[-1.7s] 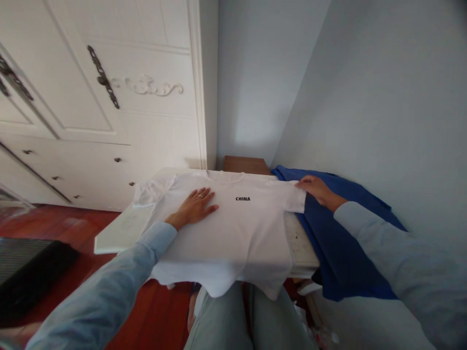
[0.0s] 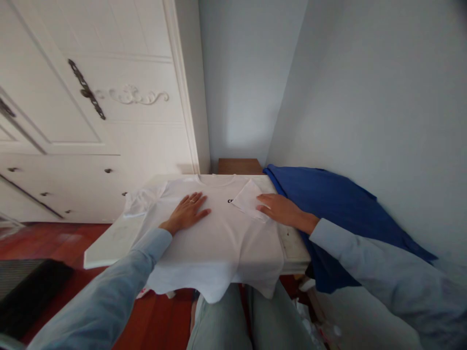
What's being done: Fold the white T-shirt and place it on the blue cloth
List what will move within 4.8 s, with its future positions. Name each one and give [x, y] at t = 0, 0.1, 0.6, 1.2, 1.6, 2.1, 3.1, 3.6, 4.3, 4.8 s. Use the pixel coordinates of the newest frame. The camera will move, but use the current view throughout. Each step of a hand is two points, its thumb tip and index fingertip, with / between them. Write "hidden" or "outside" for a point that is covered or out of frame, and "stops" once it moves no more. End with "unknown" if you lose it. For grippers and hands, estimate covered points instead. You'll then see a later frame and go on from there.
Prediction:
left hand: [209, 210]/[206, 197] [209, 210]/[206, 197] [209, 211]/[206, 198] [210, 212]/[207, 198] [177, 195]/[180, 189] [140, 200]/[134, 203] [159, 216]/[166, 213] [179, 192]/[179, 193] [186, 192]/[184, 184] [184, 196]/[183, 187]
right hand: [257, 207]/[253, 200] [248, 200]/[246, 190] [246, 189]/[247, 183] [233, 191]/[236, 184] stops

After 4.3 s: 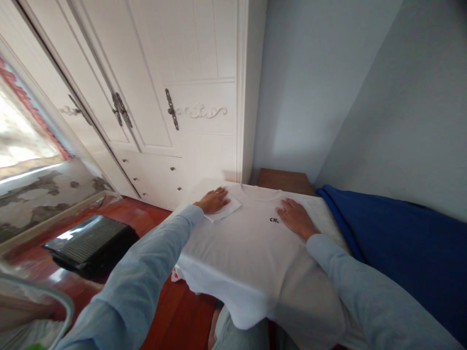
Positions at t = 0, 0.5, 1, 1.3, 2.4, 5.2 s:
white T-shirt: [252, 249] [251, 251] [251, 251] [250, 249] [257, 250] [254, 333]
left hand: [228, 199]/[227, 190] [227, 202]/[226, 192] [236, 193]/[235, 186] [234, 195]/[233, 188] [214, 251]/[223, 228] outside
right hand: [278, 208]/[280, 203] [279, 209]/[281, 202] [278, 198]/[280, 198] [282, 201]/[282, 196] [307, 291]/[292, 259] outside

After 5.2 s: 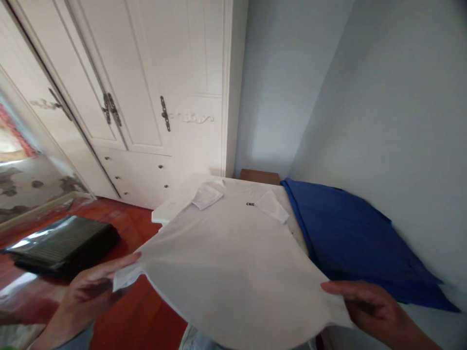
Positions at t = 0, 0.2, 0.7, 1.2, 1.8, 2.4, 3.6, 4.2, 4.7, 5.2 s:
white T-shirt: [232, 248] [231, 241] [230, 199] [236, 206] [235, 205] [234, 201] [234, 203] [233, 208] [236, 210] [235, 205]
left hand: [128, 282]/[132, 262] [125, 260]/[127, 256] [186, 165]/[183, 171] [208, 182]/[201, 182] [201, 186]/[195, 185] [193, 204]/[188, 205] [210, 199]/[208, 190] [221, 193]/[219, 186] [220, 193]/[218, 186] [222, 190]/[220, 183]
right hand: [337, 301]/[322, 288] [341, 299]/[332, 290] [287, 169]/[286, 174] [269, 187]/[271, 187] [272, 185]/[275, 183] [282, 217]/[283, 212] [258, 200]/[258, 193] [243, 192]/[244, 187] [261, 190]/[263, 186] [251, 201]/[252, 191]

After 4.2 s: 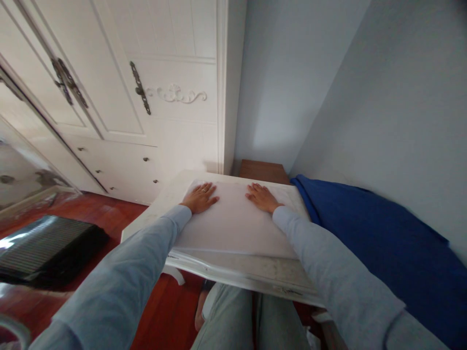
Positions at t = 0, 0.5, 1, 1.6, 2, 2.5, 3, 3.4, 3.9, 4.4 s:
white T-shirt: [233, 216] [237, 218] [236, 215] [237, 218] [238, 220] [238, 220] [230, 215] [231, 218] [236, 232] [244, 236]
left hand: [217, 198]/[215, 187] [216, 198]/[214, 187] [220, 195]/[216, 184] [185, 240]/[188, 219] [181, 239]/[182, 219] [235, 258]/[241, 237] [311, 259]/[301, 247] [304, 242]/[293, 244] [319, 312]/[317, 297] [163, 250]/[160, 249]
right hand: [246, 195]/[247, 188] [268, 192]/[269, 185] [257, 212]/[258, 196] [278, 262]/[272, 234] [302, 262]/[295, 232] [291, 288]/[278, 256] [327, 328]/[318, 333] [331, 301]/[320, 301] [306, 217]/[294, 218] [291, 214]/[294, 212]

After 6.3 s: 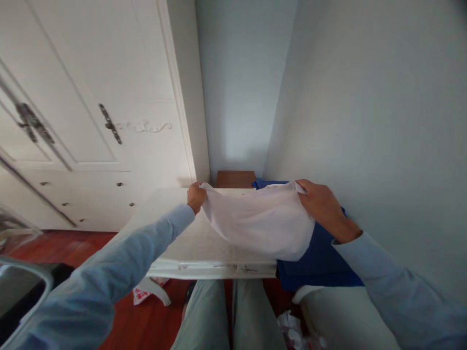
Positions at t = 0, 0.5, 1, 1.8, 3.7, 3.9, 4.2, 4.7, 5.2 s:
white T-shirt: [259, 220] [325, 183] [305, 217] [305, 216] hidden [304, 228] [301, 226] [306, 225] [306, 225]
right hand: [301, 191]/[292, 186] [372, 161]/[367, 165] [356, 232]/[357, 236] unknown

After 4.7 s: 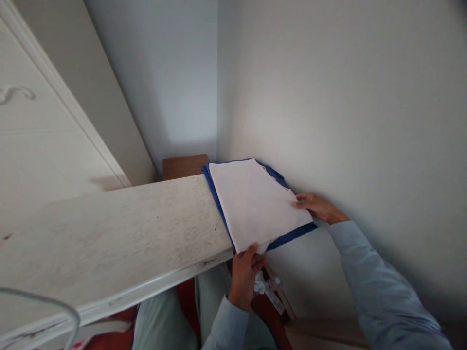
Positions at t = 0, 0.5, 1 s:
left hand: [259, 243]/[256, 243] [261, 259]/[262, 269] [253, 230]/[248, 214]

